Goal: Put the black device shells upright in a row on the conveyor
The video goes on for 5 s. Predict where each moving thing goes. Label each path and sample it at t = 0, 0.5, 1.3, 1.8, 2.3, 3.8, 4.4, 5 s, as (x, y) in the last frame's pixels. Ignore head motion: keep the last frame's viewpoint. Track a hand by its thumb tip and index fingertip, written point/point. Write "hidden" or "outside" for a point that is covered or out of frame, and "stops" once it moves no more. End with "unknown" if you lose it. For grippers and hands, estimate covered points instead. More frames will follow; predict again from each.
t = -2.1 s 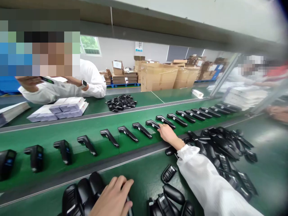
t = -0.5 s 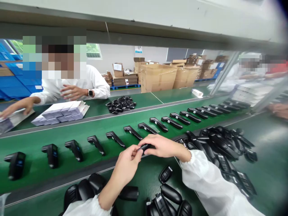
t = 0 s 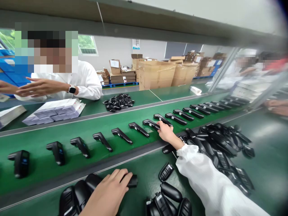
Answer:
black plastic shell cover: (131, 181) (138, 141) hidden hidden hidden hidden hidden hidden
black plastic shell cover: (94, 182) (94, 182) (118, 155) (144, 160) hidden hidden hidden hidden
black plastic shell cover: hidden hidden hidden hidden (124, 190) (148, 146) hidden hidden
black plastic shell cover: (166, 172) (166, 172) (166, 172) (166, 172) (166, 172) (166, 172) (166, 172) (147, 141)
left hand: (124, 188)/(133, 178) (143, 144)/(136, 137) (125, 153)/(126, 152) (133, 177)/(133, 166) (119, 185)/(121, 189) (151, 147)/(147, 142) (164, 157)/(170, 154) (149, 150)/(145, 142)
right hand: (159, 130)/(156, 125) (145, 136)/(143, 131) (156, 124)/(156, 124) (148, 161)/(143, 154) (160, 128)/(158, 126) (156, 129)/(154, 123) (156, 129)/(153, 125) (149, 135)/(148, 134)

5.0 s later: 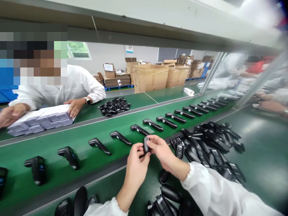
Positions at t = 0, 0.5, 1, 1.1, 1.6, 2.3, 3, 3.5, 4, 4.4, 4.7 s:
black plastic shell cover: (164, 176) (162, 178) (139, 154) (139, 154) hidden hidden hidden hidden hidden hidden hidden
black plastic shell cover: (171, 193) (171, 193) (171, 193) (171, 193) (160, 191) (139, 145) hidden hidden hidden hidden hidden
black plastic shell cover: hidden hidden hidden hidden hidden hidden (145, 182) (141, 151) hidden hidden hidden
left hand: (148, 154)/(144, 146) (155, 172)/(160, 173) (137, 162)/(139, 156) (140, 161)/(141, 157) (161, 197)/(162, 188) (143, 176)/(143, 157) (136, 180)/(139, 184) (145, 198)/(150, 190) unknown
right hand: (148, 139)/(146, 137) (150, 131)/(149, 128) (148, 147)/(140, 141) (146, 152)/(140, 144) (148, 133)/(144, 128) (139, 146)/(137, 145) (142, 136)/(141, 129) (136, 153)/(131, 150) (138, 135)/(138, 131) (134, 163)/(125, 155) (133, 167)/(128, 166)

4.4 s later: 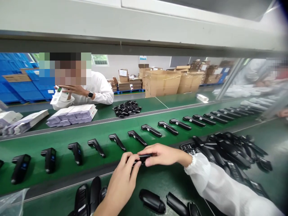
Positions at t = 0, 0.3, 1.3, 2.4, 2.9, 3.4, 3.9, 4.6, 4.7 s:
black plastic shell cover: (144, 158) (145, 160) (149, 147) hidden hidden hidden hidden hidden hidden
black plastic shell cover: hidden hidden hidden (148, 153) (162, 135) hidden hidden hidden hidden
black plastic shell cover: (152, 201) (152, 201) (152, 201) (152, 201) (152, 201) (148, 167) (160, 136) hidden hidden
black plastic shell cover: (177, 204) (177, 204) (177, 204) (177, 204) (177, 204) (177, 204) (177, 204) (150, 182) (162, 178)
left hand: (138, 162)/(141, 162) (140, 161)/(142, 162) (152, 155)/(151, 155) (149, 155)/(146, 157) (155, 174)/(156, 161) (152, 169)/(152, 162) (167, 172)/(166, 156) (173, 196)/(168, 188) (166, 186)/(162, 176)
right hand: (145, 158)/(137, 151) (144, 163)/(139, 161) (154, 144)/(156, 138) (169, 132)/(170, 132) (161, 140)/(158, 138) (163, 130)/(162, 125) (157, 135)/(154, 130) (158, 135)/(159, 131) (155, 143)/(153, 139)

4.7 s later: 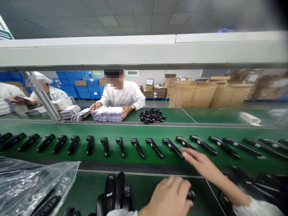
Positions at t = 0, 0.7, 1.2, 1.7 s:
black plastic shell cover: (190, 195) (200, 155) hidden hidden
black plastic shell cover: hidden (180, 195) (182, 183) (205, 158)
left hand: (194, 206)/(190, 192) (182, 196)/(182, 189) (180, 193)/(185, 184) (223, 209)/(216, 196)
right hand: (183, 154)/(180, 150) (196, 155)/(193, 151) (193, 146)/(195, 141) (199, 160)/(192, 154)

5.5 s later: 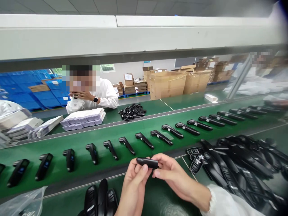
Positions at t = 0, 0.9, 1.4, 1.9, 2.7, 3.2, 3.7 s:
black plastic shell cover: (112, 202) (147, 188) (164, 181) (180, 175) hidden hidden hidden
black plastic shell cover: (103, 195) (103, 195) (103, 195) (103, 195) (159, 161) (148, 177) (160, 169)
right hand: (153, 176)/(151, 165) (179, 137)/(173, 131) (176, 151)/(170, 146) (184, 185)/(175, 174) (174, 139)/(173, 132) (176, 136)/(173, 135) (177, 135)/(175, 129)

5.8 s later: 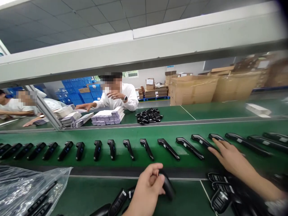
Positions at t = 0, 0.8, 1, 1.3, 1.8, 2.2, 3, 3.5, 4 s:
black plastic shell cover: hidden hidden (149, 178) (176, 156) (235, 137) hidden hidden hidden hidden
black plastic shell cover: hidden hidden hidden hidden hidden hidden (209, 175) (199, 162) (203, 165)

